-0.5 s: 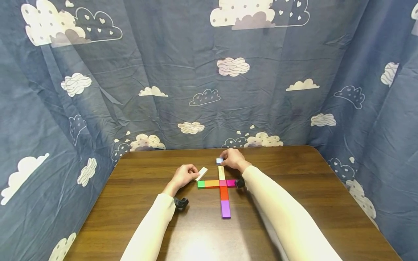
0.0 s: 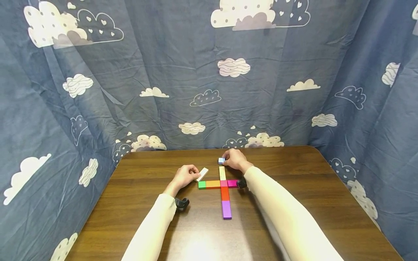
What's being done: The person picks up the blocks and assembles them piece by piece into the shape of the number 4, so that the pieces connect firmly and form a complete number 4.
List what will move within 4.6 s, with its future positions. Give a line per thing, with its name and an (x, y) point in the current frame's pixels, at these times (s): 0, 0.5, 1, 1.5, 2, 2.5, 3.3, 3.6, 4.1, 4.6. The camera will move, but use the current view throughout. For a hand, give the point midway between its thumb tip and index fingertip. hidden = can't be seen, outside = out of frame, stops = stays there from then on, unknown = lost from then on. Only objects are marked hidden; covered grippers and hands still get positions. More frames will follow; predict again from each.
small light blue block: (221, 160) (219, 158) (215, 161) (211, 165) (210, 165) stops
right hand: (229, 161) (226, 159) (223, 161) (219, 164) (217, 165) (216, 167) (217, 167) (218, 166) (217, 164) (218, 155)

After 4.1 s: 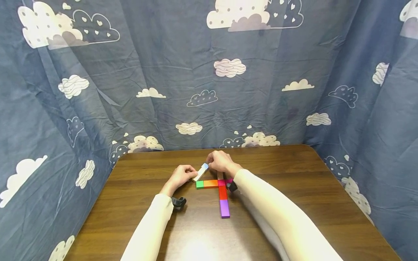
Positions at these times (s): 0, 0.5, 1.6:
left hand: (203, 173) (197, 170) (204, 184)
right hand: (214, 163) (216, 155) (239, 182)

